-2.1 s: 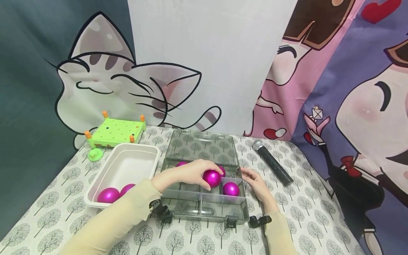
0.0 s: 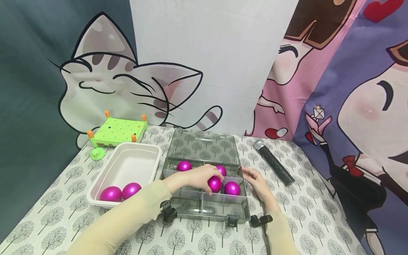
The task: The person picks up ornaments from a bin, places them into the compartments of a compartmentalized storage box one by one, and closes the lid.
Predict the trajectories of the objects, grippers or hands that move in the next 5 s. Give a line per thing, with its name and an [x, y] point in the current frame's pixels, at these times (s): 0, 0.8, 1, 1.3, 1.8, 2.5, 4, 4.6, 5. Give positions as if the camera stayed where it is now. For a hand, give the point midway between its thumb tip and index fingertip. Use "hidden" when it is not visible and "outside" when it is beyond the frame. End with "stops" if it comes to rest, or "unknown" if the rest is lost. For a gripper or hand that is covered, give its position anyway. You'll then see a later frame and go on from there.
magenta ball ornament: [131, 191] [131, 191] [131, 191] [131, 191] [131, 191] [131, 191] [133, 194] [134, 187] [132, 176]
left hand: [217, 189] [200, 168] [189, 162] [172, 160] [153, 165] [141, 180] [131, 199] [133, 191] [132, 179]

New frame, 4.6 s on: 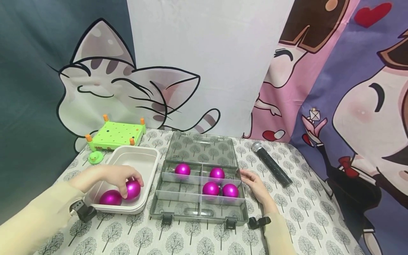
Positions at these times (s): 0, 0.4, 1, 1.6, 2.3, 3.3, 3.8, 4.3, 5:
magenta ball ornament: [132, 189] [130, 178] [149, 163] [177, 165] [191, 177] [193, 182] [193, 183] [192, 186] [191, 186]
left hand: [131, 194] [130, 182] [151, 164] [180, 165] [194, 179] [195, 185] [196, 186] [195, 186] [182, 178]

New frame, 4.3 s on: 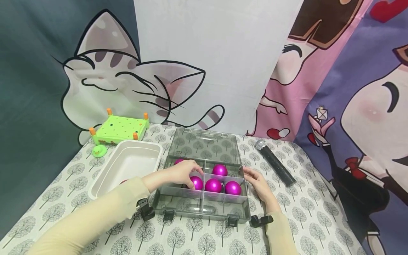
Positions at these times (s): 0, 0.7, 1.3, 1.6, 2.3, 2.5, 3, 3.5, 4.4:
magenta ball ornament: [124, 182] [124, 182] [124, 182] [124, 182] [124, 182] [126, 190] [127, 190] [127, 187] [143, 157]
left hand: [198, 183] [185, 175] [154, 166] [145, 167] [136, 180] [134, 184] [129, 193] [128, 190] [147, 159]

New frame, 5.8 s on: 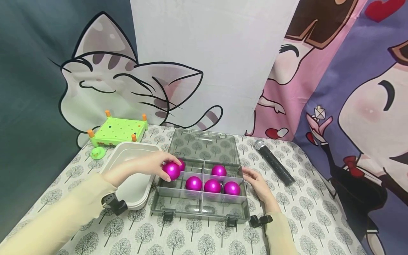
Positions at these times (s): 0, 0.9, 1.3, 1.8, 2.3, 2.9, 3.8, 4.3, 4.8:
magenta ball ornament: [171, 171] [172, 177] [173, 179] [172, 182] stops
left hand: [174, 174] [175, 180] [175, 182] [176, 179] [177, 154] [177, 130] [174, 132] [176, 137] [173, 140]

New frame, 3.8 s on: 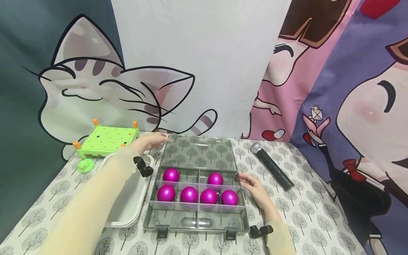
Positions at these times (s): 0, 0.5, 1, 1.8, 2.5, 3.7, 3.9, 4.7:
translucent gray storage box lid: [199, 152] [199, 151] [199, 151] [199, 148] [199, 142] [201, 146] [201, 148] [202, 159]
left hand: [167, 139] [169, 144] [165, 147] [165, 149] [162, 133] [156, 142] [155, 144] [148, 155]
right hand: [239, 180] [239, 180] [239, 180] [239, 180] [239, 180] [239, 179] [241, 174] [246, 167]

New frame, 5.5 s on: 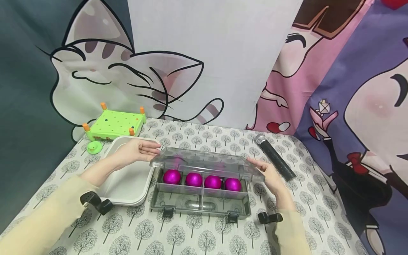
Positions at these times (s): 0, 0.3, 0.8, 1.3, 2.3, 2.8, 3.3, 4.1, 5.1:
translucent gray storage box lid: [207, 163] [205, 170] [204, 176] [204, 175] [202, 182] stops
left hand: [156, 153] [156, 154] [157, 157] [158, 158] [159, 159] [164, 155] [168, 186] [168, 209] [167, 211]
right hand: [249, 168] [249, 168] [250, 168] [249, 170] [249, 168] [213, 167] [171, 202] [172, 205] [173, 205]

